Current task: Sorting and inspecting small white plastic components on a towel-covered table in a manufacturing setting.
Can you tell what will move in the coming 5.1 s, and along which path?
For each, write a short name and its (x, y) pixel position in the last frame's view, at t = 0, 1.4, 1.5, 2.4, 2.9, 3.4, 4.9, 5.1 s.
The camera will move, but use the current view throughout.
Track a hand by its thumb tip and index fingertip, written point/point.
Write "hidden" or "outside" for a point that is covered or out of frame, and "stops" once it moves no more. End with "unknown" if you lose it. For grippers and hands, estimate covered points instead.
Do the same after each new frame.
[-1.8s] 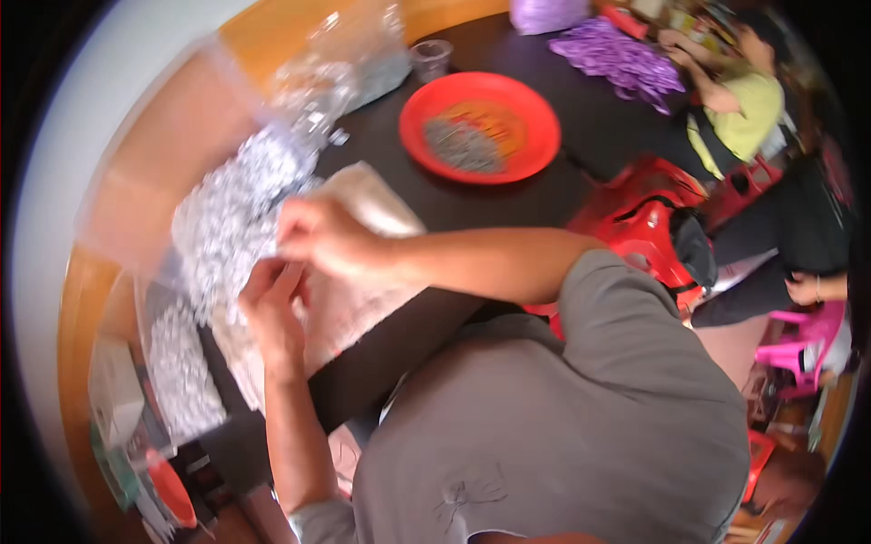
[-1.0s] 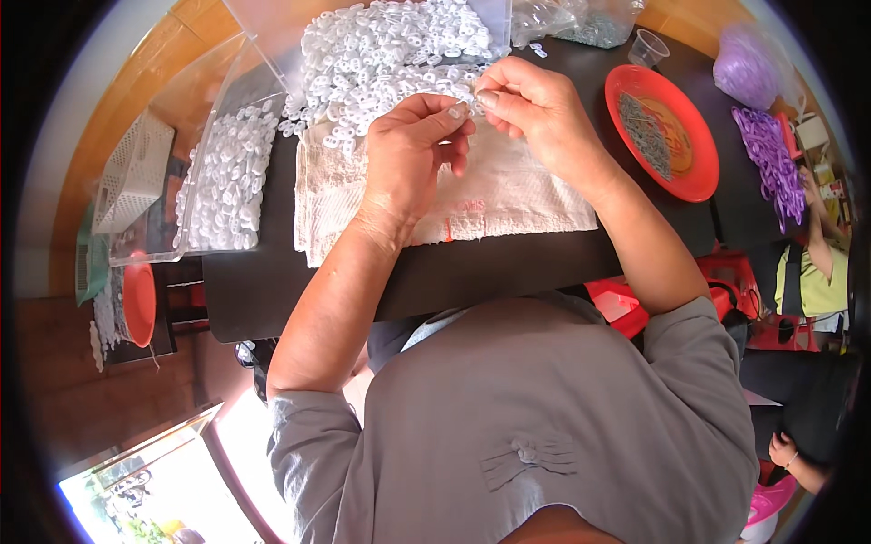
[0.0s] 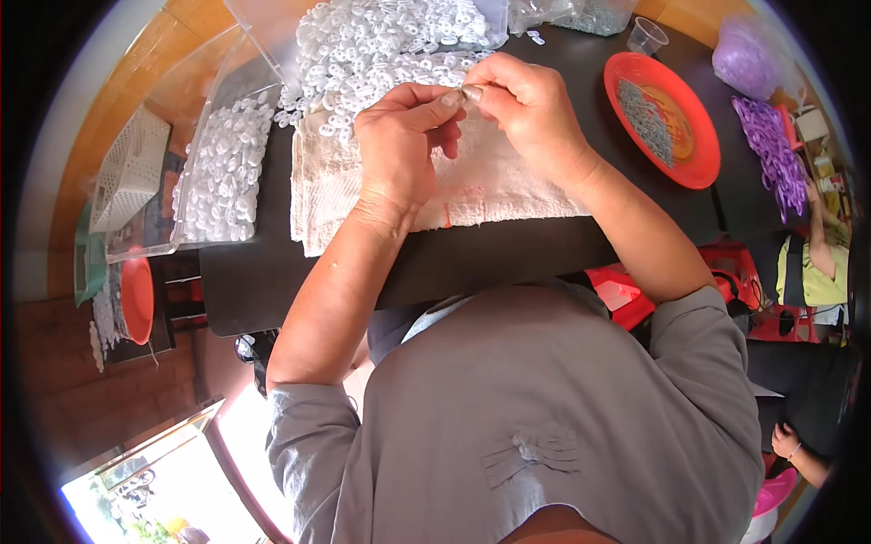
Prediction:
left hand: (448, 95)/(453, 98) (379, 77)/(382, 78) (382, 76)/(385, 78) (387, 75)/(390, 79) (385, 76)/(388, 78) (385, 78)/(388, 80) (438, 94)/(441, 97) (442, 96)/(445, 98)
right hand: (482, 91)/(473, 89) (496, 67)/(490, 62) (480, 79)/(478, 76) (449, 92)/(435, 87) (458, 80)/(446, 73) (471, 85)/(451, 83) (478, 81)/(474, 84) (480, 83)/(470, 84)

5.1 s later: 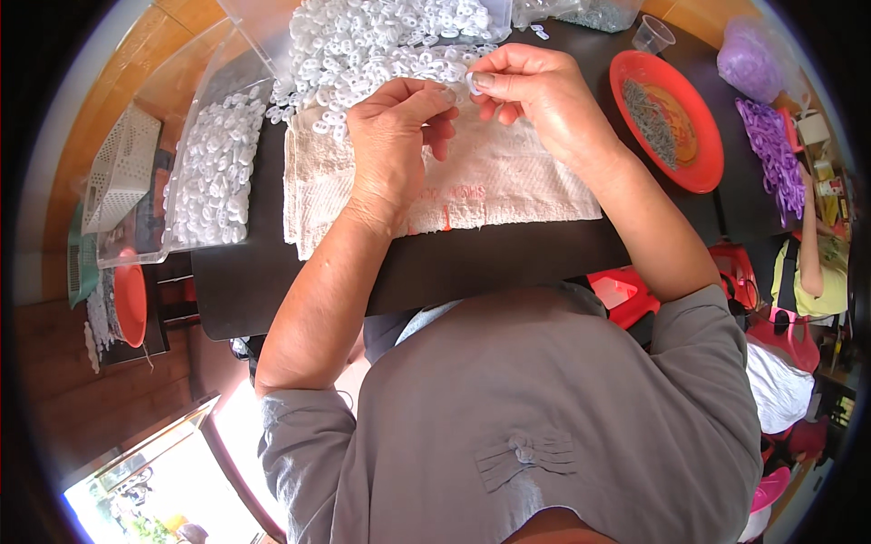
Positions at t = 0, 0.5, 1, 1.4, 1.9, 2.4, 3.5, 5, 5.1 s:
white oval plastic piece: (471, 83) (458, 89) (469, 86) (464, 87) (470, 89) hidden (476, 107) hidden hidden
left hand: (443, 93)/(446, 94) (450, 97)/(453, 100) (461, 97)/(457, 96) (456, 97)/(450, 97) (461, 97)/(459, 97) (424, 92)/(428, 88) (482, 123)/(475, 101) (428, 137)/(425, 132) (432, 138)/(430, 132)
right hand: (483, 80)/(472, 80) (473, 87)/(464, 89) (484, 83)/(470, 83) (479, 88)/(472, 94) (482, 89)/(483, 99) (482, 118)/(494, 112) (481, 95)/(486, 118) (497, 91)/(495, 93) (498, 87)/(503, 87)

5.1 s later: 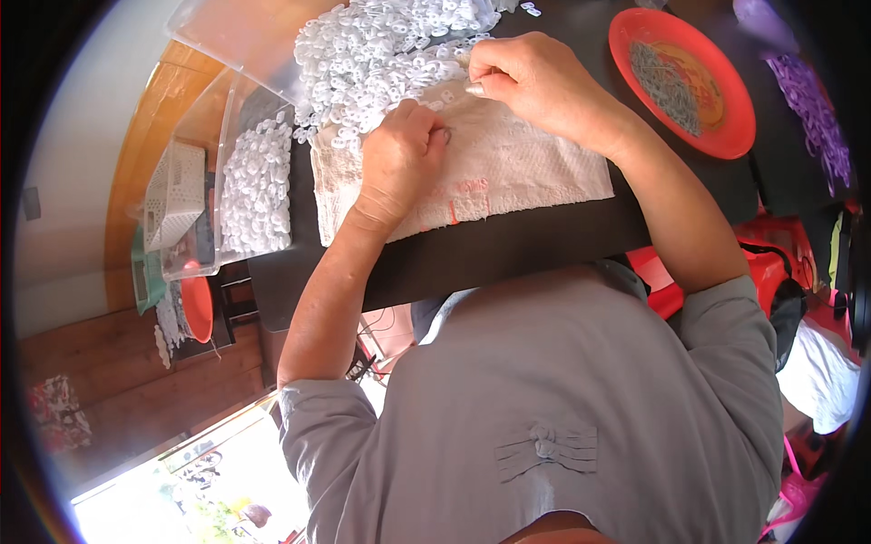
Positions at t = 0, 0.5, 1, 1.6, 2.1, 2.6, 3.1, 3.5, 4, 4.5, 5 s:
small white plastic piece: hidden hidden hidden hidden hidden (460, 83) (443, 98) (442, 98) (443, 96) (446, 94) (448, 103)
left hand: (439, 136)/(435, 131) (500, 134)/(500, 128) (466, 107)/(472, 109) (460, 126)/(464, 124) (429, 95)/(428, 88) (451, 87)/(448, 88) (434, 101)/(442, 98) (438, 106)/(433, 98) (436, 108)/(431, 103) (436, 102)/(444, 98) (447, 106)/(451, 107)
right hand: (483, 79)/(489, 77) (481, 48)/(489, 48) (485, 68)/(478, 62) (479, 74)/(478, 71) (478, 56)/(477, 62) (472, 73)/(473, 79) (453, 96)/(456, 103) (459, 93)/(456, 101) (464, 102)/(456, 101) (467, 87)/(459, 83) (472, 97)/(456, 94)

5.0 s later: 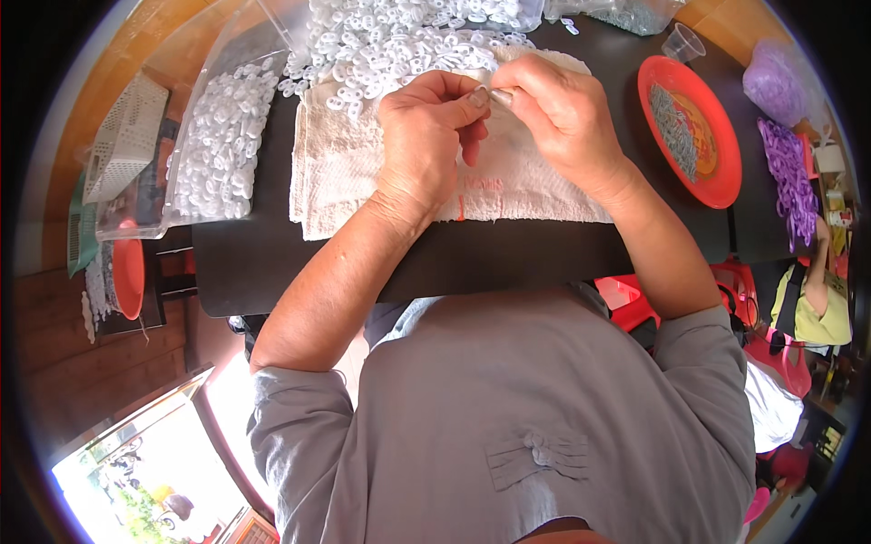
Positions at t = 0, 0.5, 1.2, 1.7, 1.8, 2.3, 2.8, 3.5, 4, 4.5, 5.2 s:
small white plastic piece: hidden hidden hidden hidden hidden (494, 78) (489, 83) (490, 83) (489, 84) (488, 87) (483, 99)
left hand: (483, 92)/(484, 95) (473, 80)/(485, 74) (456, 89)/(460, 84) (475, 79)/(477, 77) (485, 73)/(485, 71) (478, 80)/(485, 73) (484, 91)/(484, 80) (473, 87)/(476, 85) (476, 89)/(478, 86) (476, 90)/(479, 88) (476, 101)/(476, 103)
right hand: (515, 91)/(504, 83) (524, 80)/(514, 72) (524, 67)/(519, 66) (532, 61)/(525, 62) (531, 63)/(525, 66) (511, 73)/(501, 77) (506, 79)/(497, 80) (510, 80)/(501, 77) (510, 82)/(503, 79) (507, 86)/(506, 83) (495, 95)/(489, 98)

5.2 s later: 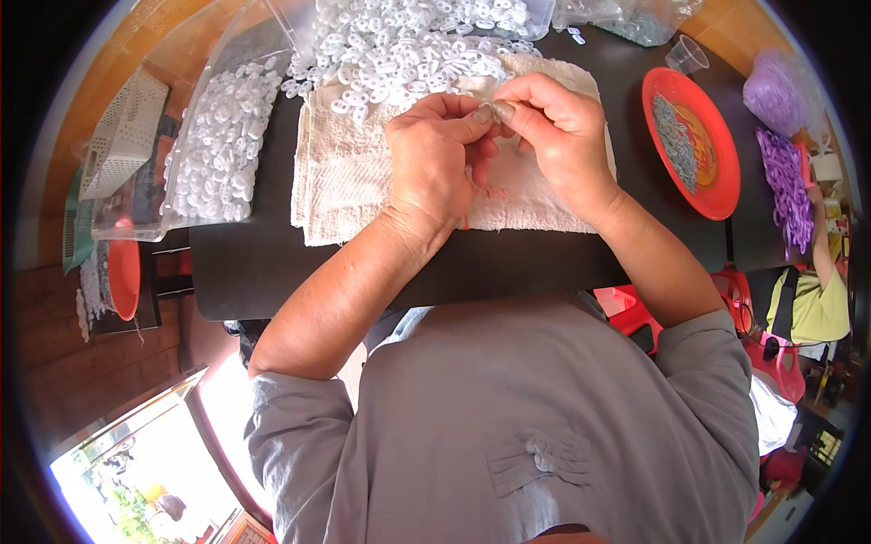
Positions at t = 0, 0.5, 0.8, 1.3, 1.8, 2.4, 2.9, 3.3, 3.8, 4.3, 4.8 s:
left hand: (483, 108)/(483, 110) (476, 98)/(477, 98) (486, 100)/(481, 100) (483, 101)/(480, 100) (469, 94)/(473, 92) (490, 107)/(490, 107) (388, 52)/(389, 53) (380, 48)/(387, 50) (353, 44)/(357, 46) (348, 48)/(351, 49) (375, 53)/(379, 55)
right hand: (503, 103)/(496, 105) (507, 98)/(498, 95) (512, 99)/(510, 96) (504, 107)/(496, 112) (519, 94)/(510, 82) (518, 109)/(515, 107) (482, 85)/(477, 81) (422, 67)/(417, 74) (433, 58)/(426, 58) (421, 80)/(409, 75) (474, 71)/(470, 75)

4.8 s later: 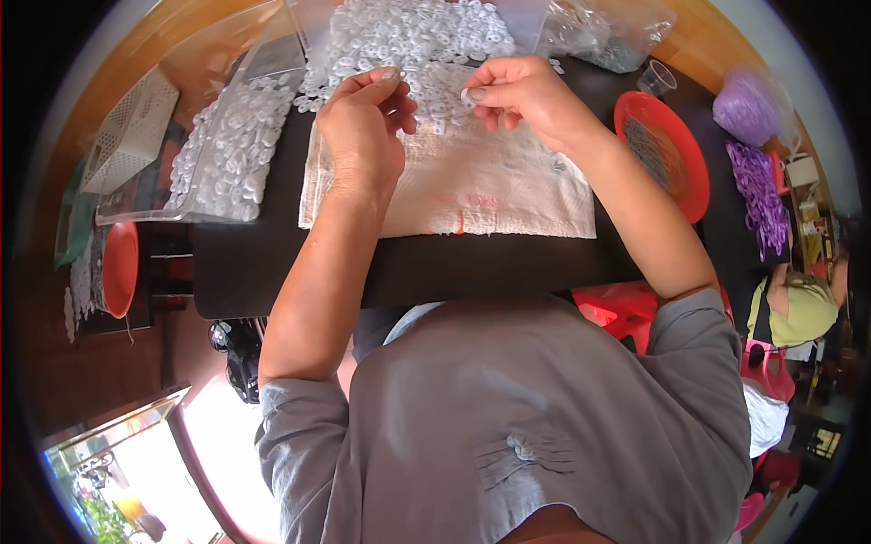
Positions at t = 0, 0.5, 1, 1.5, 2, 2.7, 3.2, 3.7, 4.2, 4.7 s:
white oval plastic piece: (467, 97) (489, 100) (494, 101) (498, 133) (495, 124) (490, 109) (484, 112) stops
left hand: (388, 74)/(391, 76) (424, 90)/(426, 91) (453, 101)/(454, 101) (441, 103)/(442, 104) (453, 109)/(453, 109) (465, 113)/(464, 114) (472, 115)/(471, 115) stops
right hand: (472, 94)/(468, 98) (497, 101)/(489, 103) (505, 102)/(494, 100) (521, 109)/(519, 105) (491, 133)/(496, 129) (497, 107)/(489, 106) (495, 110)/(483, 109) (494, 109)/(485, 111) stops

